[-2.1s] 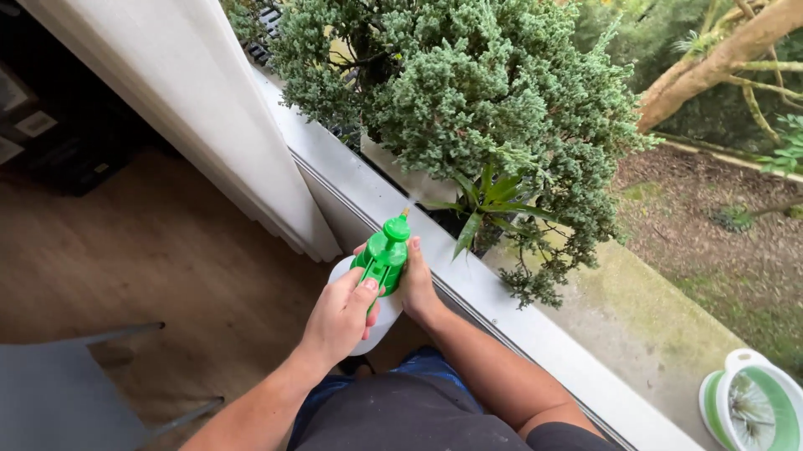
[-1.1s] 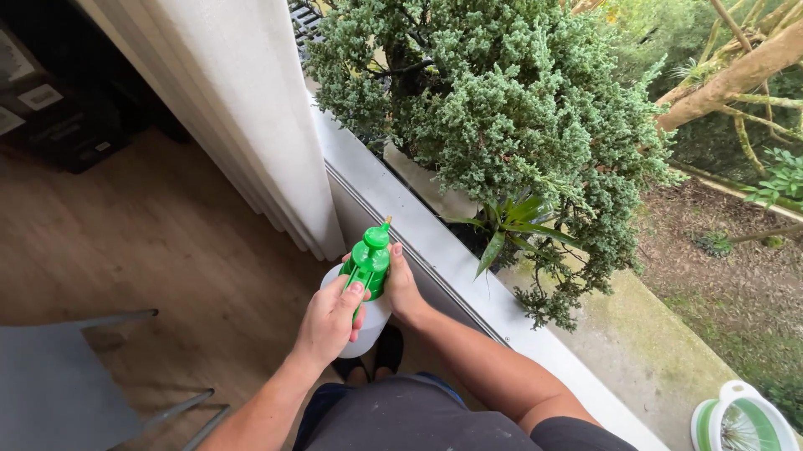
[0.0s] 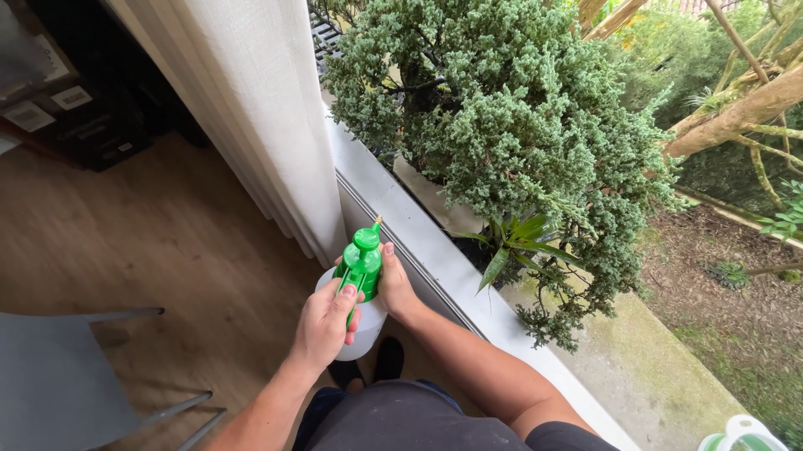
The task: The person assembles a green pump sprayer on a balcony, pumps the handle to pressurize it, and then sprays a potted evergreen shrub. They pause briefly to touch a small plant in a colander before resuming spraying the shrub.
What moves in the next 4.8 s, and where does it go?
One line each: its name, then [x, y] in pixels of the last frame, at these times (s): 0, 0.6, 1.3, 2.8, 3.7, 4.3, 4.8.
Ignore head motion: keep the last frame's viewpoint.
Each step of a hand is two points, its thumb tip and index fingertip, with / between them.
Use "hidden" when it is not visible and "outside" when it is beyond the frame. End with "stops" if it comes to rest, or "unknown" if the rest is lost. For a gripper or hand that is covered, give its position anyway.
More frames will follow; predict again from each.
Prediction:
green and white pump sprayer: [355, 289] [377, 262] [393, 233] [382, 174] [390, 179] [391, 178] [394, 193]
left hand: [348, 285]/[362, 302] [374, 253]/[387, 272] [387, 227]/[402, 248] [391, 205]/[385, 168] [398, 204]/[399, 165] [402, 203]/[398, 159] [400, 212]/[399, 170]
right hand: [383, 245]/[340, 248] [407, 208]/[359, 222] [417, 183]/[367, 201] [400, 169]/[377, 162] [395, 170]/[370, 165] [400, 171]/[374, 161] [402, 178]/[382, 165]

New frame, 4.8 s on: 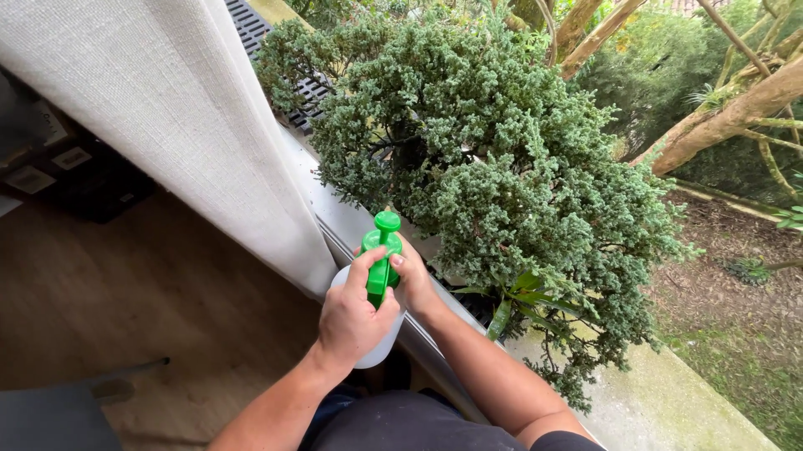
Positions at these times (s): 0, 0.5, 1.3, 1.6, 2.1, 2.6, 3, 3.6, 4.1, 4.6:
green and white pump sprayer: [375, 283] [368, 315] outside outside outside outside outside outside stops
left hand: [387, 290]/[382, 249] [372, 327]/[378, 287] outside/[594, 439] outside outside/[772, 439] outside/[734, 423] [711, 446]/[719, 417] outside outside outside
right hand: [386, 256]/[366, 240] [376, 294]/[365, 267] outside outside outside [711, 442]/[736, 449] [709, 442]/[739, 443] outside outside unknown

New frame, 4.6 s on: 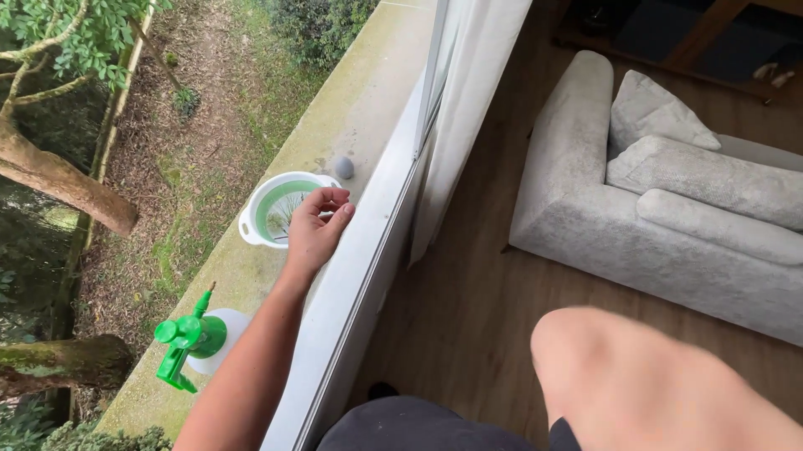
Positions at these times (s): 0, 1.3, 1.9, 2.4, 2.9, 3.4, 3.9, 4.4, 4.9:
left hand: [352, 205]/[346, 196] [354, 213]/[351, 207] [340, 213]/[337, 207] [337, 225]/[333, 218] [330, 233]/[326, 227] [323, 252]/[318, 245] [322, 255]/[316, 247] [238, 302]/[211, 285] [214, 357]/[167, 362]
right hand: [504, 313]/[476, 222] [378, 450]/[438, 435] unknown

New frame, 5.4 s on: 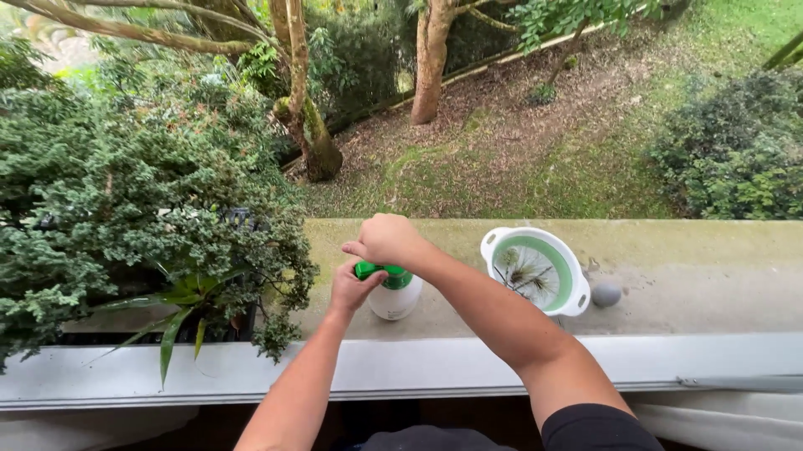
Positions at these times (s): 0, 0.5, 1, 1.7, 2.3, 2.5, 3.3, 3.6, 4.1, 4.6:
green and white pump sprayer: [394, 283] [389, 278] [391, 281] [387, 280] [386, 272] [384, 278] [385, 269] [386, 266] [388, 274] [392, 274]
right hand: [346, 246]/[367, 256] [340, 220]/[358, 229] [349, 230]/[362, 238] [354, 231]/[362, 240] [350, 194]/[358, 207] [345, 221]/[358, 235] [353, 189]/[358, 209] [356, 204]/[365, 221] [361, 224]/[374, 233] [415, 252]/[425, 244]

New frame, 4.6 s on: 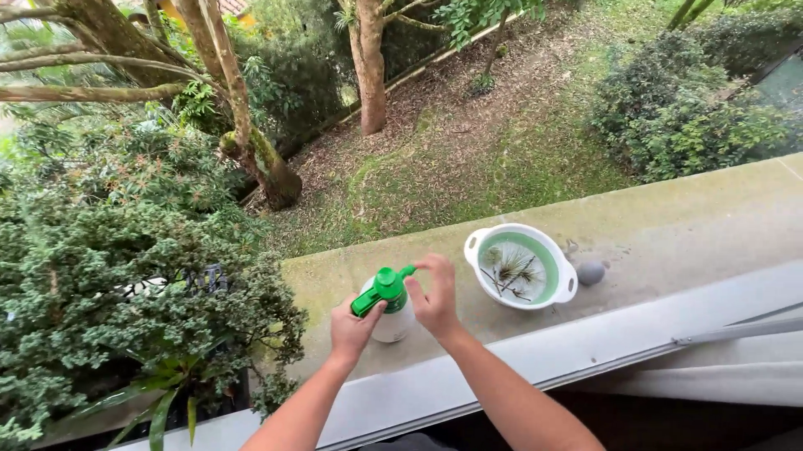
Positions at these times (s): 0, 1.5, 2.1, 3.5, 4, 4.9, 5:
green and white pump sprayer: [389, 303] [290, 398] outside outside outside outside outside
left hand: [384, 300]/[366, 311] [299, 432]/[252, 427] outside outside outside outside outside
right hand: [408, 275]/[415, 265] [286, 424]/[263, 382] outside outside outside outside outside

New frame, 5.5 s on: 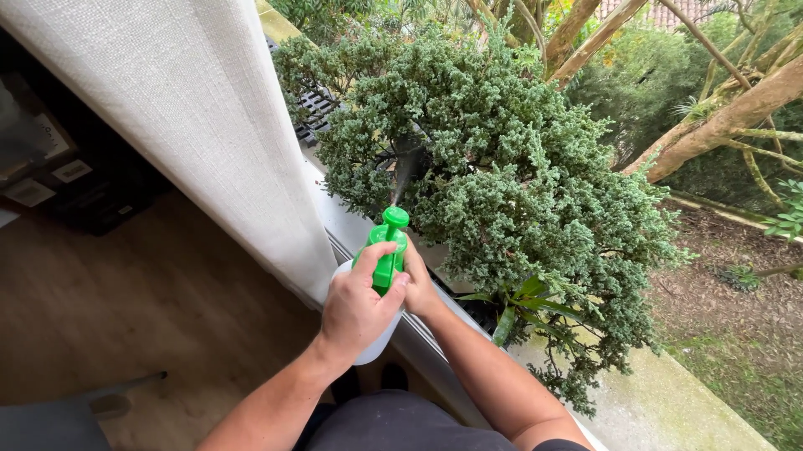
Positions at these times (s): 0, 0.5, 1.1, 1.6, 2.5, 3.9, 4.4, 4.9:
green and white pump sprayer: [378, 278] [392, 285] [395, 293] [398, 295] [395, 293] [373, 301] [378, 298] [380, 302]
left hand: [401, 276]/[396, 246] [411, 285]/[402, 259] [419, 299]/[408, 267] [422, 302]/[413, 271] [420, 298]/[408, 261] [396, 322]/[384, 292] [400, 317]/[389, 285] [397, 316]/[392, 290]
right hand: [385, 265]/[379, 240] [395, 268]/[390, 243] [402, 274]/[393, 250] [409, 278]/[398, 251] [409, 282]/[395, 252] [384, 225]/[374, 239] [388, 222]/[379, 236] [404, 228]/[380, 237]

